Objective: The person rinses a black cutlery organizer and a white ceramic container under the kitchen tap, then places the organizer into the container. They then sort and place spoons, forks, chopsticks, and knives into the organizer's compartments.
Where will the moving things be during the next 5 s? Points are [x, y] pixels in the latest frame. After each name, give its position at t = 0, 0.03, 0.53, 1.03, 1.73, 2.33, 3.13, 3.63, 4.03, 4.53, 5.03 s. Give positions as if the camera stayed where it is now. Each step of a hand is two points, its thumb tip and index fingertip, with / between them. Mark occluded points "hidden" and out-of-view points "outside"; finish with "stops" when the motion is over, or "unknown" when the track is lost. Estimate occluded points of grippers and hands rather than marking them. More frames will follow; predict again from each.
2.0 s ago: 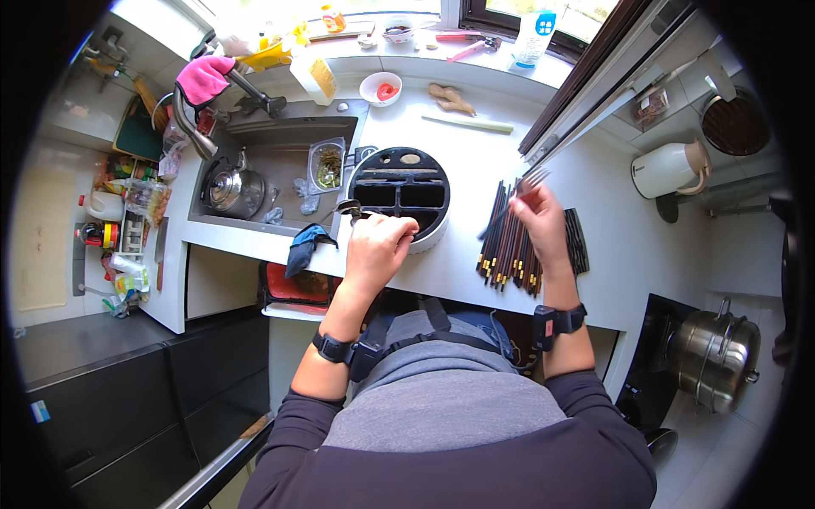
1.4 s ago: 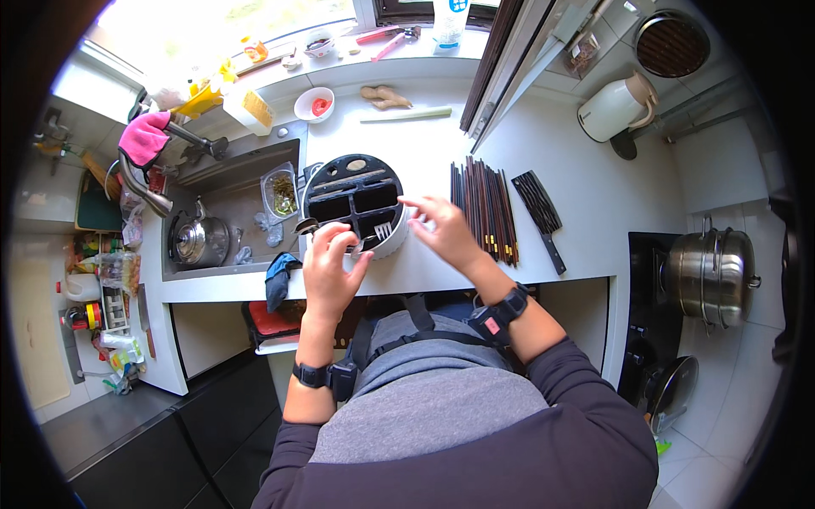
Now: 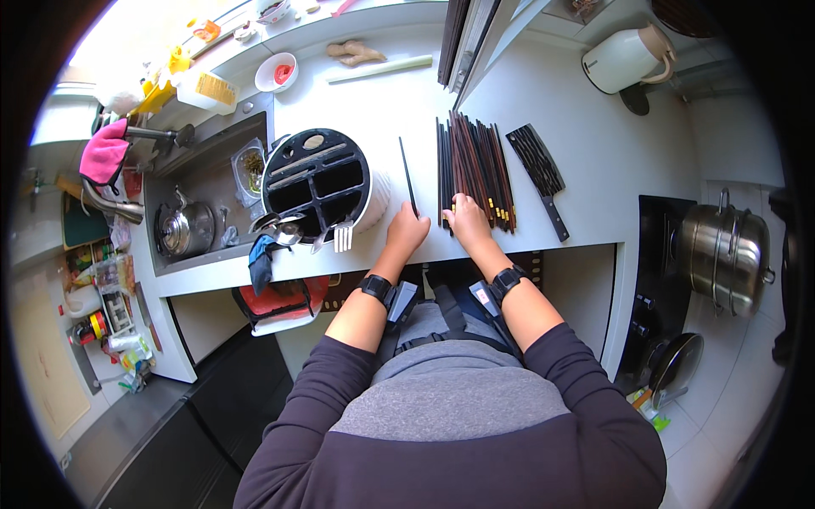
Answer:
bunch of black gold-tipped chopsticks: [444, 165] [444, 165] [430, 178] [413, 194] [413, 198] [419, 206] [435, 210] [425, 200] [402, 235] [420, 218] [440, 202]
left hand: [421, 220]/[410, 210] [420, 219]/[410, 212] [422, 226]/[423, 224] [430, 233]/[431, 227] [426, 216]/[422, 216] [426, 223]/[422, 227] [449, 221]/[448, 218] [434, 217]/[434, 210] [414, 258]/[415, 239] [427, 247]/[428, 231] [445, 230]/[441, 214]
right hand: [448, 212]/[458, 201] [447, 211]/[458, 200] [449, 218]/[461, 208] [452, 225]/[458, 219] [453, 229]/[460, 220] [473, 236]/[485, 225] [482, 239]/[482, 233] [466, 235]/[470, 238] [496, 212]/[506, 202] [489, 223]/[493, 216] [437, 244]/[444, 240]

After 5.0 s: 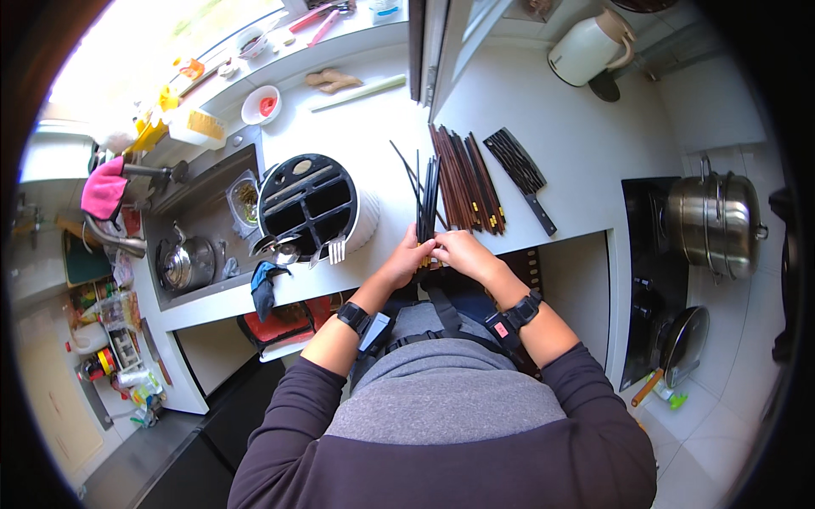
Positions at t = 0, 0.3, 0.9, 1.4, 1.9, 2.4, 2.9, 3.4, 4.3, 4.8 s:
bunch of black gold-tipped chopsticks: [427, 213] [432, 209] [383, 178] [258, 194] [259, 199] [264, 220] [257, 224] stops
left hand: [434, 238]/[430, 224] [432, 248]/[431, 228] [344, 304]/[329, 220] [259, 222]/[254, 198] [280, 219]/[272, 202] [268, 234]/[249, 194] [252, 226]/[237, 208] [334, 286]/[335, 280] [450, 249]/[461, 218] [451, 248]/[463, 223]
right hand: [429, 253]/[436, 249] [441, 211]/[442, 203] [372, 135]/[397, 143] [239, 205]/[251, 195] [250, 225]/[257, 209] [267, 231]/[261, 211] [468, 158]/[469, 151] [471, 208]/[479, 202] [478, 225]/[482, 220] [468, 224]/[475, 208]

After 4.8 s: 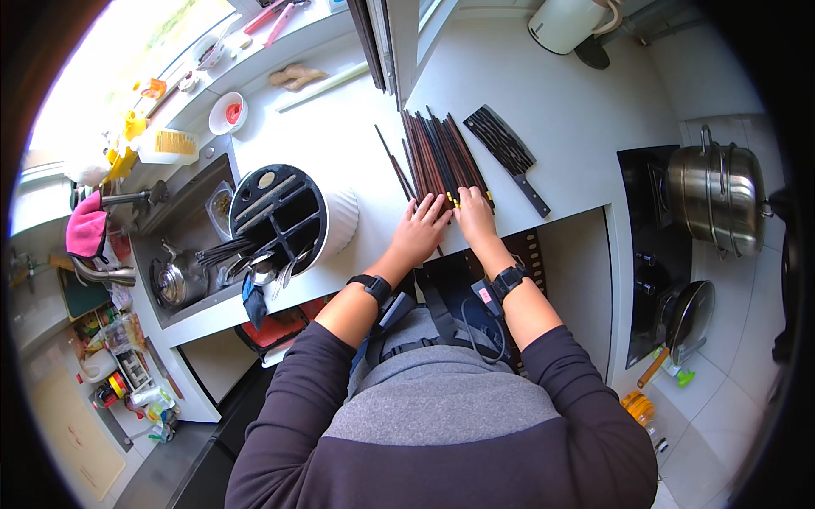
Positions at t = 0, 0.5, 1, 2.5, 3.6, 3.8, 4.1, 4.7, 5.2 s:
bunch of black gold-tipped chopsticks: [448, 159] [443, 155] [451, 186] [396, 235] [407, 202] [412, 192] [394, 185] [389, 230] [410, 227]
left hand: [439, 238]/[449, 210] [438, 242]/[441, 222] [437, 235]/[441, 221] [407, 251]/[406, 255] [422, 212]/[423, 210] [424, 196]/[431, 190] [412, 210]/[412, 203] [400, 226]/[394, 216] [418, 271]/[406, 224]
right hand: [455, 210]/[462, 192] [454, 196]/[463, 188] [464, 228]/[480, 209] [494, 196]/[499, 189] [472, 208]/[470, 214] [443, 229]/[440, 231] [416, 233]/[416, 211] [373, 241]/[375, 231] [389, 229]/[405, 223]

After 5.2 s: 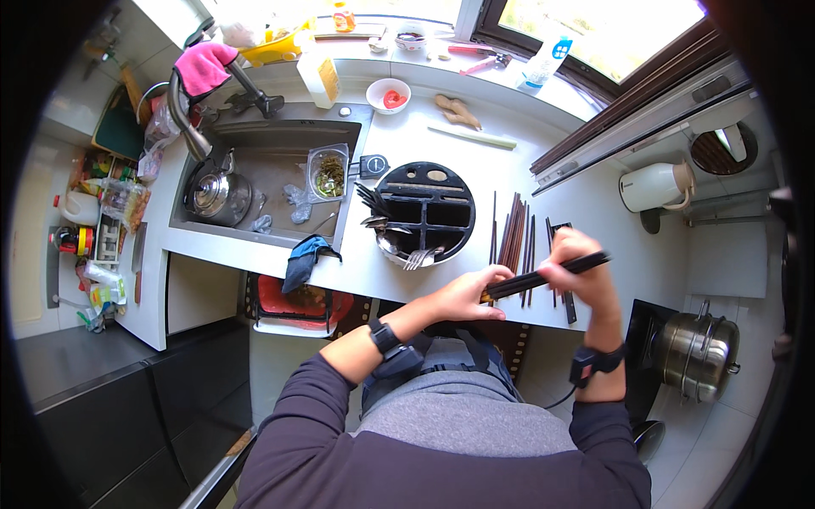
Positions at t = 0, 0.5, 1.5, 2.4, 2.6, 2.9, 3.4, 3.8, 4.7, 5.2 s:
bunch of black gold-tipped chopsticks: [545, 276] [419, 182] [382, 212] stops
bunch of brown wooden chopsticks: [513, 238] [513, 238] [513, 238] [512, 248] [509, 245] [505, 244] [502, 254] [500, 266] [528, 246] [524, 267]
left hand: [497, 314]/[506, 276] [382, 299]/[385, 272] [479, 282]/[469, 265] [496, 261]/[489, 254] [497, 256]/[498, 258] [488, 252]/[495, 261] [481, 258]/[486, 269] [491, 271]/[495, 287] [543, 255]/[523, 214] [534, 276]/[540, 257]
right hand: [540, 269]/[551, 271] [401, 182]/[424, 180] [538, 280]/[552, 266] [503, 251]/[517, 257] [495, 253]/[513, 256] [490, 253]/[509, 248] [490, 267]/[505, 263] [489, 280]/[502, 278] [510, 251]/[509, 251] [507, 264]/[506, 258]

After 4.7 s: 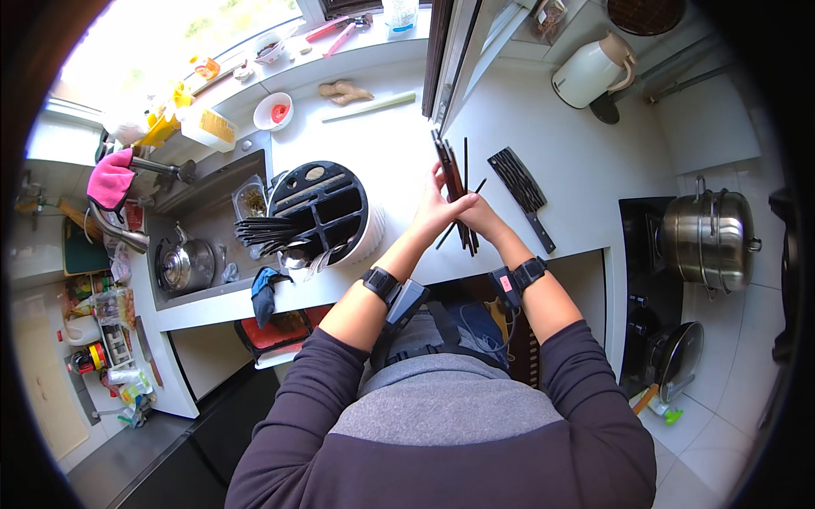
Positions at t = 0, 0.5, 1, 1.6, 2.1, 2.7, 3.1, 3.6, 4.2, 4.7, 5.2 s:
bunch of brown wooden chopsticks: [456, 193] [463, 215] [470, 227] [476, 226] [393, 237] [339, 138] [310, 178] [306, 213] [301, 218] stops
left hand: [474, 197]/[442, 163] [476, 222]/[472, 200] [488, 226]/[479, 218] [496, 222]/[479, 222] [464, 212]/[417, 200] [230, 312]/[227, 303] [237, 297]/[236, 290] [248, 268]/[245, 259] [300, 203]/[291, 177] [221, 228]/[227, 226] [297, 211]/[279, 180]
right hand: [444, 206]/[445, 205] [446, 220]/[444, 214] [447, 226]/[446, 218] [456, 222]/[461, 212] [379, 216]/[370, 197] [341, 143]/[345, 142] [320, 188]/[327, 180] [337, 225]/[325, 187] [517, 202]/[518, 195] [534, 238]/[545, 227] [583, 235]/[586, 230]

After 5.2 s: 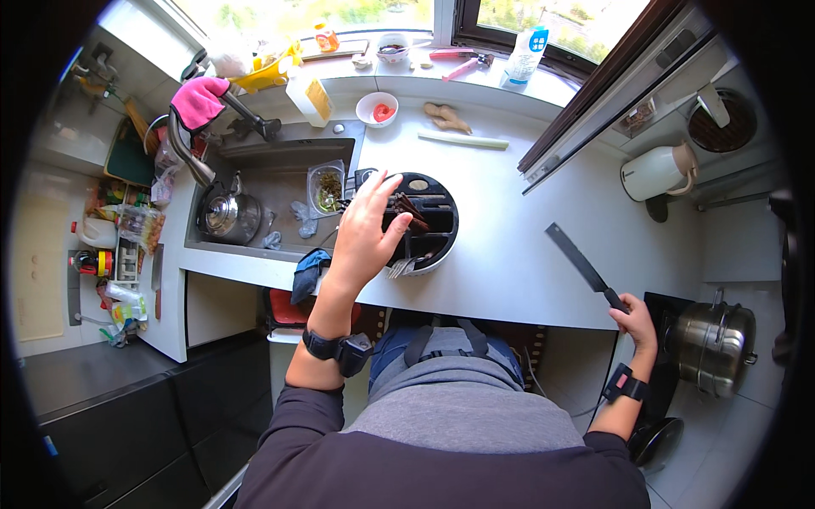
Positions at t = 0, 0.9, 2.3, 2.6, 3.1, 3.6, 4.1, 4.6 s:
black cleaver: [582, 265] [446, 162] [407, 185] [393, 179] [374, 186] [368, 198] [382, 200] [382, 200]
left hand: [405, 213]/[397, 179] [315, 239]/[314, 226] [307, 263]/[305, 250] [320, 270]/[319, 258] [336, 278]/[337, 265] [346, 282]/[346, 268] [387, 281]/[368, 258] [378, 257]/[366, 238]
right hand: [613, 313]/[615, 309] [534, 174]/[537, 166] [469, 168]/[477, 154] [446, 149]/[434, 136] [400, 147]/[386, 141] [371, 173]/[370, 168] [366, 155]/[372, 162] [459, 198]/[462, 182]

